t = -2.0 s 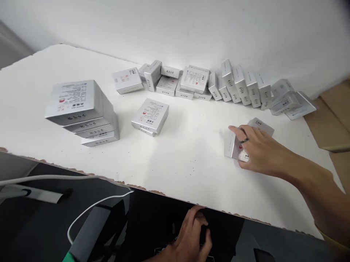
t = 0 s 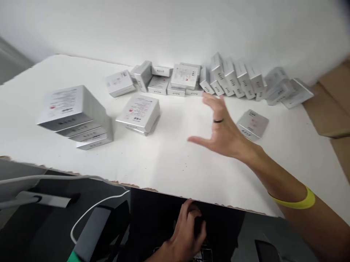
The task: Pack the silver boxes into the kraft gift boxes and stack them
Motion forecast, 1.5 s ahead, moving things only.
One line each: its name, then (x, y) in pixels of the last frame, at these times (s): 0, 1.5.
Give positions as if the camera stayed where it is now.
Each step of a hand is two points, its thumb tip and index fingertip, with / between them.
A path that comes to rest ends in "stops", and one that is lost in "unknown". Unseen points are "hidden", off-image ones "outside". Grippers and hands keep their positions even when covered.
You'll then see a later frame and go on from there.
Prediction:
left hand: (200, 223)/(203, 217) (206, 227)/(209, 220)
right hand: (191, 139)/(204, 98) (236, 144)/(236, 114)

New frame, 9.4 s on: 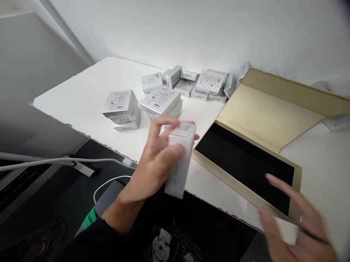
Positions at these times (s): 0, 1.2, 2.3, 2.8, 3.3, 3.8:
small silver box: (180, 159) (227, 167) (220, 165) hidden hidden hidden
small silver box: (119, 103) (119, 103) (111, 97) (238, 173) (224, 167) (224, 167)
kraft gift box with hinged lid: (252, 156) (264, 160) (244, 160) (253, 153) (253, 159) (250, 157)
left hand: (186, 146)/(186, 128) (238, 210)/(239, 172) (125, 106)/(86, 90) (249, 216)/(243, 173) (251, 182)/(246, 142) (134, 121)/(109, 107)

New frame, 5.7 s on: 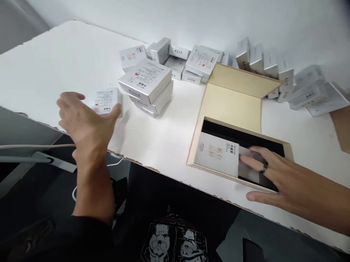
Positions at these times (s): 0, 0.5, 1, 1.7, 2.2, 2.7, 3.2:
small silver box: (218, 154) (218, 154) (218, 154) (227, 158) (232, 170) (231, 165) (233, 165)
small silver box: (107, 103) (70, 101) (275, 173) (268, 170) (259, 175) (260, 173) (285, 187)
left hand: (123, 103)/(88, 96) (114, 108)/(80, 89) (267, 189)/(276, 159) (232, 180)/(240, 147) (230, 183)/(241, 156) (229, 184)/(237, 153) (240, 213)/(255, 168)

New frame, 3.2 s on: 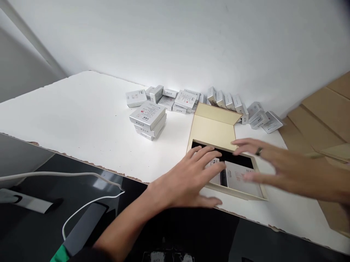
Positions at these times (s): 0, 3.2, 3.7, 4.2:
kraft gift box with hinged lid: (224, 156) hidden hidden (75, 95)

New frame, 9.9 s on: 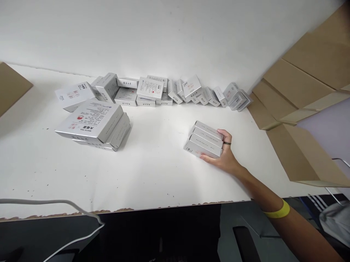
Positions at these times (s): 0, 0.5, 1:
bunch of three silver boxes: (205, 140) (206, 146) (214, 172)
right hand: (201, 156)/(216, 133) (203, 163)/(219, 135) (210, 195)/(243, 155)

